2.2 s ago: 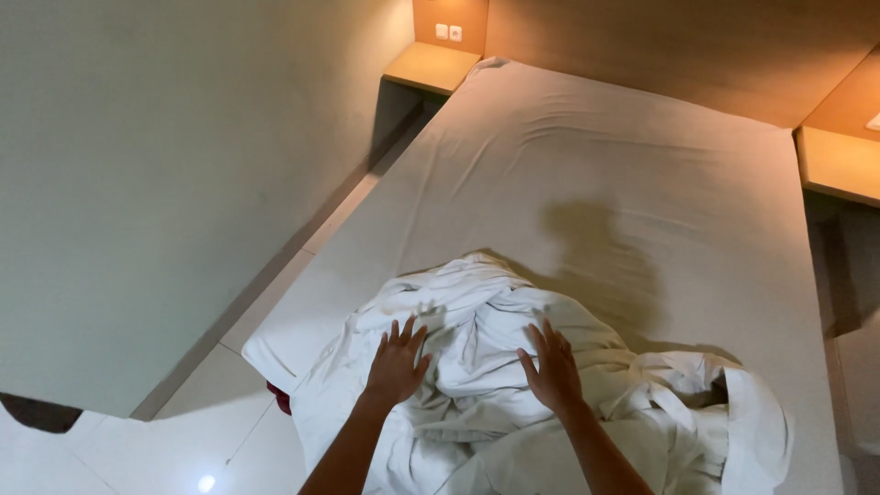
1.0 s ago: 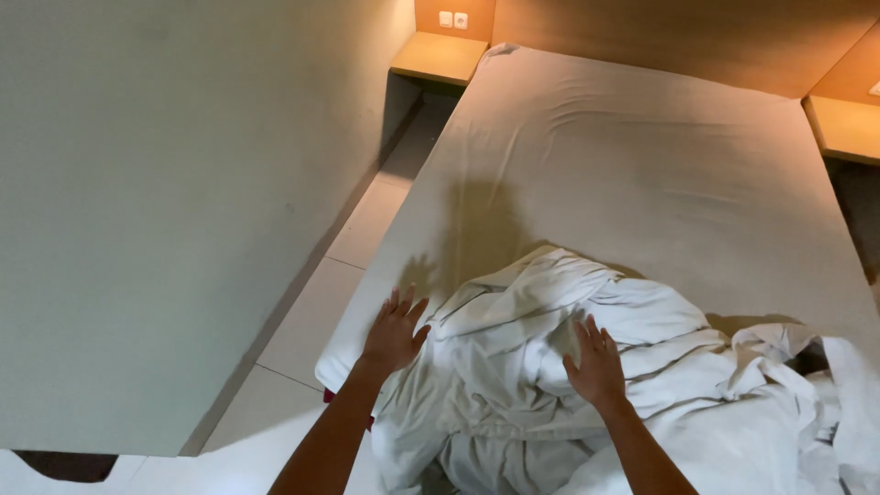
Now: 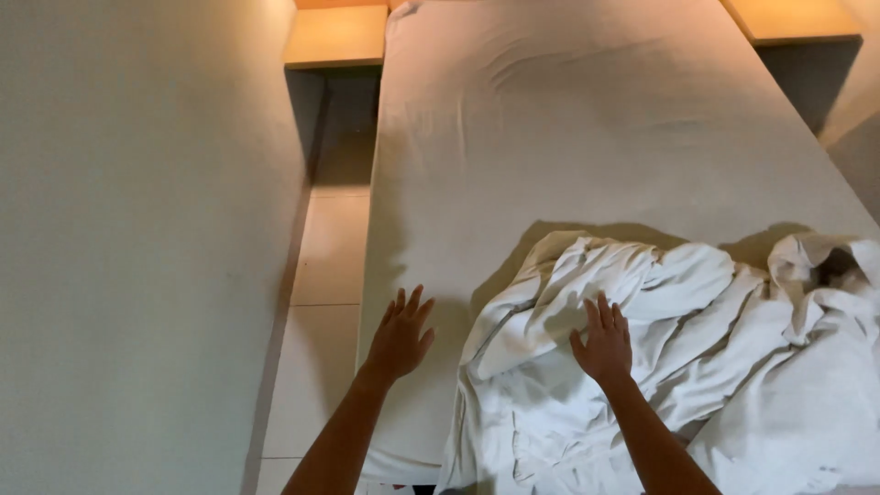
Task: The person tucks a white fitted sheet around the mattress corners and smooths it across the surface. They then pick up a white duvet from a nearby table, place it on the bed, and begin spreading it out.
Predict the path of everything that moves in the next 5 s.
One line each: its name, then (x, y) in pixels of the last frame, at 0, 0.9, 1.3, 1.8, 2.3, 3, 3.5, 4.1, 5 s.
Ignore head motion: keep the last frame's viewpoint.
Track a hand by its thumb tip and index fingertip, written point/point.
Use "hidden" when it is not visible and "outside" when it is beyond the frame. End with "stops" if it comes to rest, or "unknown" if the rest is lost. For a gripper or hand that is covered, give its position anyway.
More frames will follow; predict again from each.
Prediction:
white duvet: (667, 364) (667, 364) (667, 364) (667, 364) (667, 364) (667, 364) (667, 364) (675, 381) (711, 355)
left hand: (434, 330)/(431, 298) (484, 305)/(496, 281) (494, 294)/(509, 276) (519, 306)/(541, 295) (552, 393)/(579, 394) outside outside (547, 429)/(564, 457) (590, 261)/(620, 272)
right hand: (573, 331)/(588, 298) (590, 366)/(620, 339) (591, 388)/(629, 373) (588, 428)/(632, 431) outside outside outside outside (556, 367)/(609, 387)

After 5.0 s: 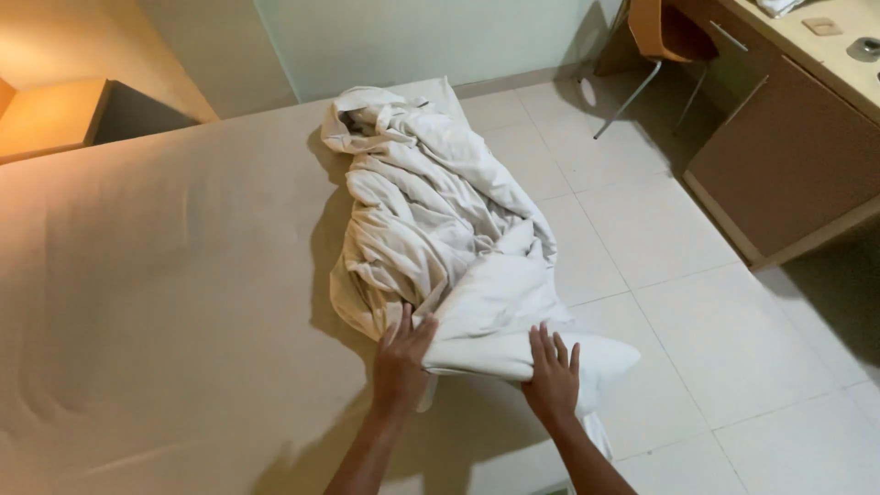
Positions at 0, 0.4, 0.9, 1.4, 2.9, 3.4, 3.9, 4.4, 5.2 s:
white duvet: (447, 241) (448, 252) (447, 248) (455, 244) (408, 247) (382, 253) (375, 247) (379, 250) (360, 266)
left hand: (418, 351)/(435, 319) (325, 369)/(325, 329) (379, 386)/(374, 318) (374, 362)/(387, 318) (127, 382)/(134, 346) (166, 420)/(139, 365) (187, 410)/(197, 369) (217, 406)/(211, 371) (160, 436)/(140, 375)
right hand: (516, 375)/(533, 325) (427, 372)/(416, 312) (381, 377)/(376, 312) (392, 366)/(385, 310) (228, 393)/(188, 340) (175, 422)/(140, 365) (211, 415)/(217, 359) (252, 412)/(290, 365) (158, 439)/(148, 382)

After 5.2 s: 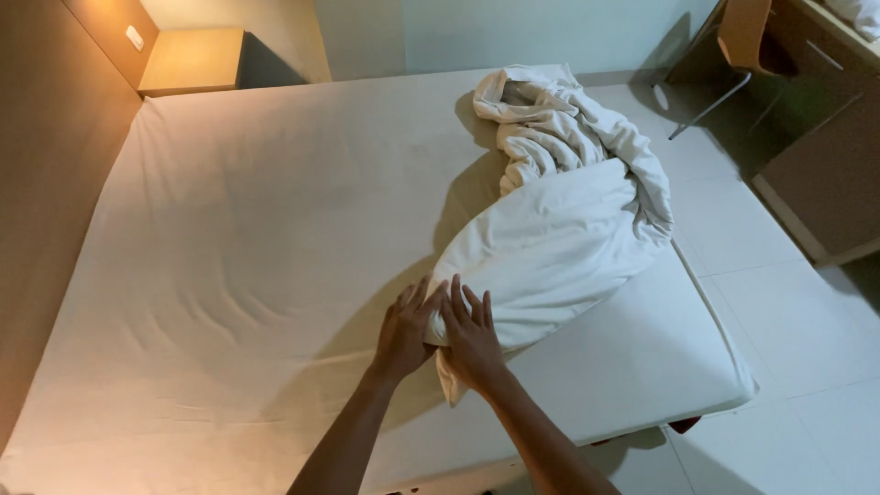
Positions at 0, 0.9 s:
white duvet: (564, 220) (529, 223)
left hand: (448, 337)/(442, 282) (416, 323)/(435, 290)
right hand: (441, 342)/(444, 290) (461, 344)/(500, 306)

